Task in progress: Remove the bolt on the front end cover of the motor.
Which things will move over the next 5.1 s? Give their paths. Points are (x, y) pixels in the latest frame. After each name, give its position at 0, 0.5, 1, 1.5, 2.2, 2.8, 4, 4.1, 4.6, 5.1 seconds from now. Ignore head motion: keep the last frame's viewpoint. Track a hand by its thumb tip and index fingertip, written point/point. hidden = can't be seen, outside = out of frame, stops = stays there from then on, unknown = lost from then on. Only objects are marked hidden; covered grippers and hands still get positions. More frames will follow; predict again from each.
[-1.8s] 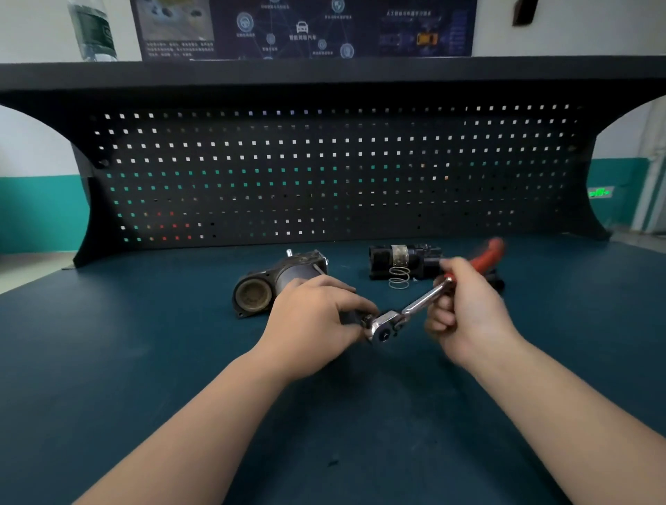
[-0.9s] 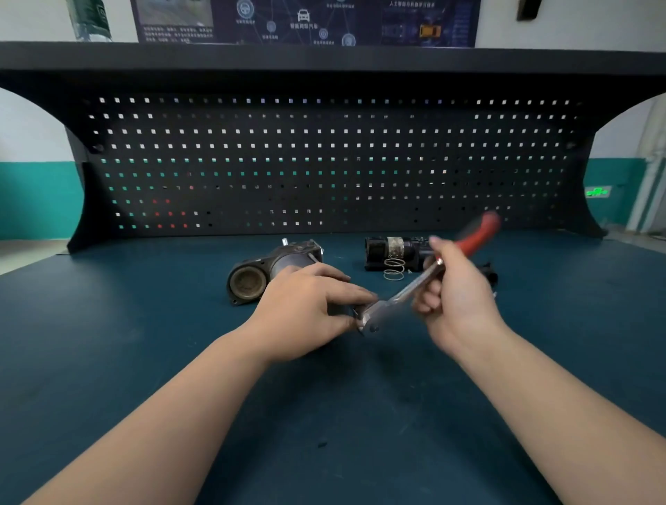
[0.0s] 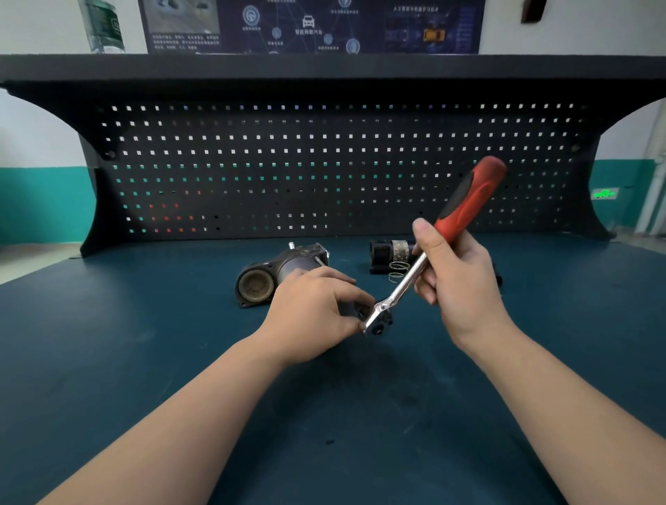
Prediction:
ratchet wrench with red handle: (430, 252) (436, 274) (434, 295) (426, 255) (433, 285) (435, 260) (435, 267) (428, 255) (432, 291) (436, 271)
right hand: (415, 218)/(420, 246) (427, 257)/(434, 275) (423, 279)/(429, 291) (418, 220)/(413, 249) (422, 260)/(425, 278) (430, 238)/(434, 260) (424, 240)/(433, 264) (414, 221)/(424, 249) (427, 263)/(438, 281) (424, 249)/(437, 266)

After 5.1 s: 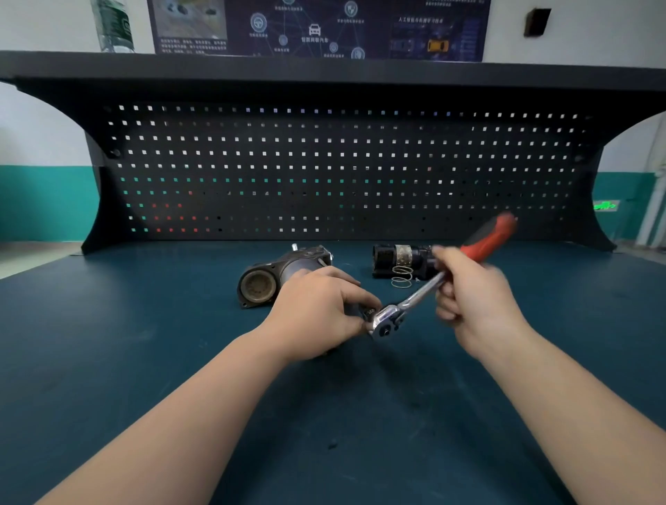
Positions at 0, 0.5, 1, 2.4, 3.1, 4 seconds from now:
ratchet wrench with red handle: (442, 275) (436, 270) (427, 255) (444, 299) (441, 276) (440, 264)
right hand: (430, 253)/(444, 269) (424, 247)/(440, 268) (405, 235)/(422, 258) (436, 281)/(443, 294) (432, 224)/(429, 271) (432, 218)/(425, 257)

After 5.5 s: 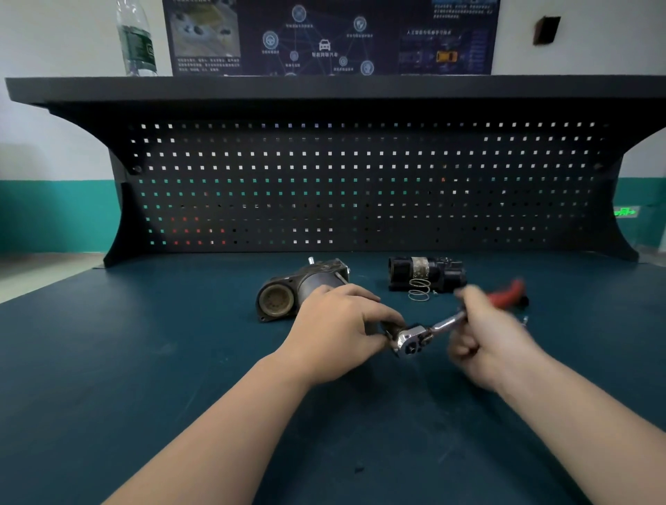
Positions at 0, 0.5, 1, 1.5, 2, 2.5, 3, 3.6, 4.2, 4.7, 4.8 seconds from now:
ratchet wrench with red handle: (459, 317) (454, 328) (459, 301) (458, 280) (455, 270) (459, 287) (452, 326) (446, 335) (456, 321) (496, 291) (514, 291)
long steel bolt: hidden hidden hidden hidden hidden hidden (346, 286) (346, 286) (346, 285) (361, 299) (365, 302)
left hand: (386, 333)/(406, 316) (387, 328)/(405, 312) (391, 333)/(404, 316) (396, 338)/(405, 319) (394, 338)/(407, 320) (396, 338)/(415, 319) (396, 332)/(410, 318) (398, 335)/(411, 316) (389, 335)/(407, 309) (388, 327)/(384, 320) (398, 337)/(397, 327)
right hand: (453, 288)/(465, 308) (444, 308)/(456, 322) (450, 284)/(459, 299) (443, 254)/(456, 277) (427, 251)/(445, 274) (444, 265)/(457, 284) (439, 311)/(457, 321) (432, 317)/(447, 327) (438, 310)/(449, 321) (468, 263)/(492, 293) (486, 254)/(515, 288)

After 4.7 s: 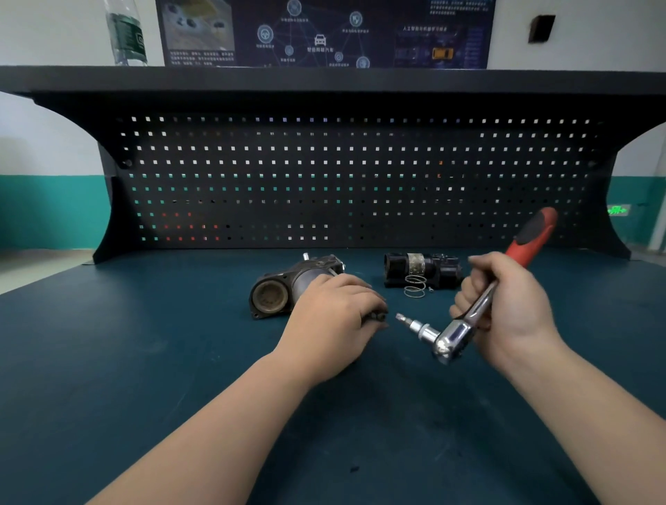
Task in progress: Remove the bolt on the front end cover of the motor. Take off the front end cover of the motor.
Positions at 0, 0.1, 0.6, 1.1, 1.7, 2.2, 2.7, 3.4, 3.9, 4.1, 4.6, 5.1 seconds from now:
ratchet wrench with red handle: (493, 286) (512, 287) (513, 291) (503, 291) (579, 304) (531, 294) (489, 282) (355, 279) (358, 305) (365, 315) (427, 291) (488, 249)
gray cylindrical motor assembly: (311, 282) (312, 287) (325, 299) (325, 299) (325, 299) (325, 299) (326, 299) (311, 283) (296, 270) (309, 274) (334, 276) (346, 280)
long steel bolt: (357, 295) (361, 298) (384, 318) (476, 351) (494, 313) hidden hidden (468, 318) stops
left hand: (383, 323)/(380, 316) (394, 333)/(393, 324) (431, 377)/(417, 368) (506, 417)/(514, 394) (476, 326)/(492, 321) (401, 293)/(410, 290) (358, 328)/(300, 274) (347, 304)/(310, 292) (333, 301)/(301, 271) (342, 318)/(309, 276) (355, 353)/(347, 304) (369, 328)/(392, 282)
right hand: (465, 259)/(490, 288) (483, 249)/(512, 284) (491, 247)/(518, 282) (467, 253)/(487, 275) (568, 275)/(579, 287) (524, 254)/(529, 278) (467, 236)/(477, 289) (313, 290)/(355, 296) (318, 287)/(330, 299) (323, 304)/(328, 309) (396, 266)/(391, 280) (473, 179)/(463, 234)

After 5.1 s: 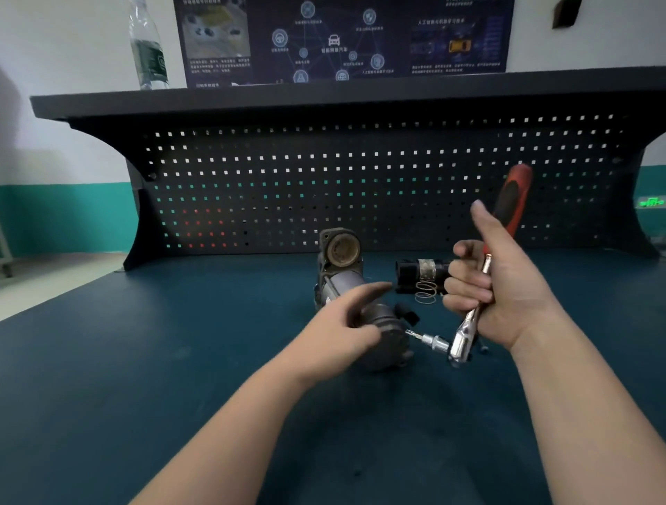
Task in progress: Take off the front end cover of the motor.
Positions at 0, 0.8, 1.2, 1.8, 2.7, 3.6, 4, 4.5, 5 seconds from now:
ratchet wrench with red handle: (487, 266) (454, 300) (472, 320) (421, 275) (381, 275) (450, 319) (426, 290) (447, 297) (414, 289)
gray cylindrical motor assembly: (352, 294) (355, 304) (351, 301) (337, 301) (338, 300) (348, 299) (346, 299) (348, 298) (342, 300)
left hand: (374, 339)/(397, 294) (335, 334)/(338, 277) (356, 351)/(372, 306) (355, 362)/(379, 320) (361, 352)/(379, 349) (364, 357)/(383, 346) (366, 367)/(374, 364) (356, 375)/(382, 363) (358, 368)/(374, 352)
right hand: (471, 198)/(463, 251) (426, 283)/(445, 293) (444, 295)/(446, 303) (398, 232)/(392, 260) (350, 250)/(369, 268) (456, 279)/(443, 304) (402, 255)/(413, 285) (431, 254)/(433, 292) (383, 260)/(402, 293)

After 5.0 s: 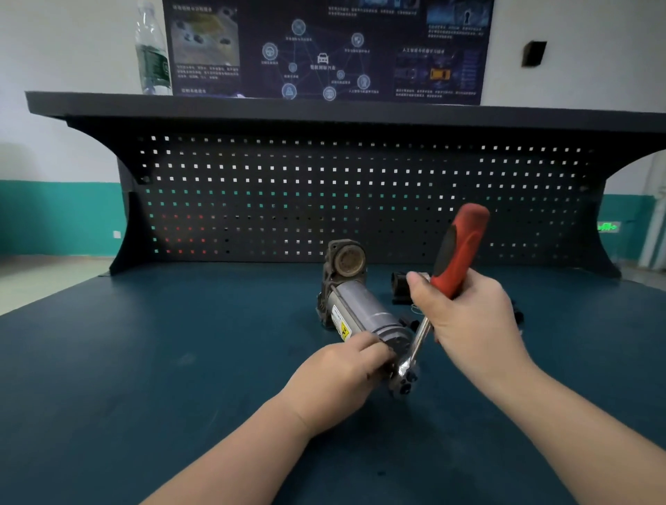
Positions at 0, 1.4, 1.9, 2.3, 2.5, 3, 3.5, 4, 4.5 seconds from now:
ratchet wrench with red handle: (437, 298) (409, 289) (457, 311) (406, 288) (448, 306) (399, 296) (391, 293) (427, 294) (460, 344)
left hand: (373, 373)/(388, 358) (353, 347)/(357, 337) (403, 360)/(402, 370) (402, 353)/(414, 367) (397, 356)/(409, 366) (389, 357)/(407, 363) (390, 355)/(408, 363) (396, 356)/(407, 365) (388, 360)/(403, 368)
right hand: (408, 271)/(425, 301) (376, 264)/(401, 297) (442, 273)/(446, 307) (370, 265)/(392, 292) (431, 267)/(435, 303) (365, 269)/(377, 287) (359, 266)/(378, 293) (405, 257)/(409, 285) (460, 309)/(453, 331)

